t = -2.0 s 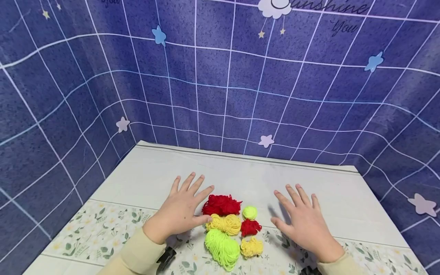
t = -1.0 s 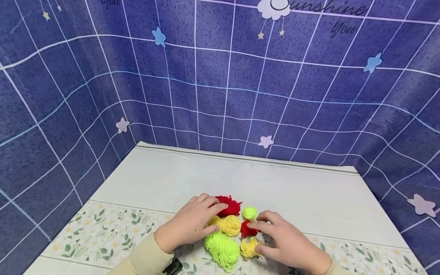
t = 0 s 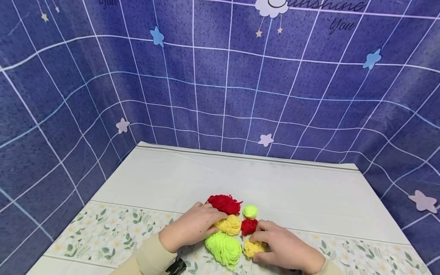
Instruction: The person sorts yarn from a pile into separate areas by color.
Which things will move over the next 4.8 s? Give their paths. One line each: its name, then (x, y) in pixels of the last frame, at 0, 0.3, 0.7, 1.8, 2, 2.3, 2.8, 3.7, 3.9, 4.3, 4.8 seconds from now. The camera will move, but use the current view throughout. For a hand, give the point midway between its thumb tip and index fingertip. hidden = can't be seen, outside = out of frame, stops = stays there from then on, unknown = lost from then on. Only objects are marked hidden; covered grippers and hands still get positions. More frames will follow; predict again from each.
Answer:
small yellow yarn bundle: (254, 247) (262, 243) (291, 221) (343, 215) (343, 216) (342, 214) (344, 214) stops
large yellow yarn skein: (229, 225) (229, 225) (229, 225) (229, 226) (229, 227) (230, 226) (253, 222) (332, 215) (333, 213) (328, 214) (321, 214)
left hand: (220, 224) (220, 224) (218, 224) (221, 226) (223, 226) (222, 224) (244, 220) (318, 212) (319, 211) (316, 213) (306, 211)
right hand: (245, 253) (253, 247) (281, 224) (336, 216) (337, 217) (336, 214) (337, 214) (341, 214) (341, 214) (341, 214) (324, 207)

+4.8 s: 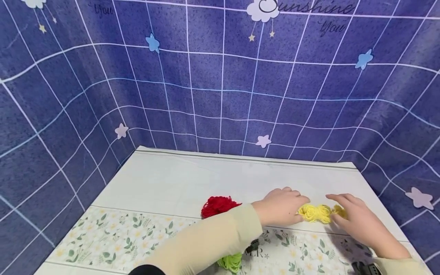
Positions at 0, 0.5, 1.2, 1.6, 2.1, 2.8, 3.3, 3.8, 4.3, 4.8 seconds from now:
small red yarn bundle: (246, 230) (246, 230) (248, 228) (246, 232) (240, 234) (249, 190) (248, 176) stops
large red yarn skein: (219, 205) (219, 205) (219, 205) (219, 205) (219, 205) (219, 205) (219, 205) (218, 209) (224, 180) (229, 177)
left hand: (303, 211) (268, 212) (226, 206) (222, 207) (218, 205) (218, 205) (218, 206) (216, 202) (218, 177) (222, 172)
right hand: (321, 206) (288, 206) (246, 226) (239, 234) (236, 236) (244, 191) (244, 177) (242, 177) (244, 178) (247, 179)

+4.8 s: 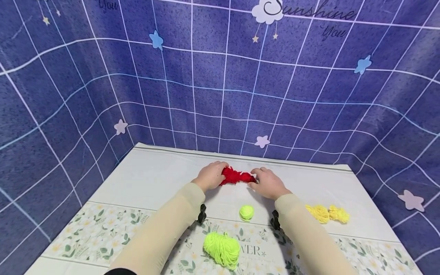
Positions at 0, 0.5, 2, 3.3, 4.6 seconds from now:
large neon green yarn skein: (222, 250) (222, 250) (227, 251) (156, 198) (154, 198)
small neon green yarn ball: (246, 212) (246, 212) (247, 215) (248, 214) (172, 201)
left hand: (222, 171) (220, 177) (224, 249) (150, 194) (148, 194)
right hand: (245, 178) (248, 183) (241, 215) (241, 215) (167, 200)

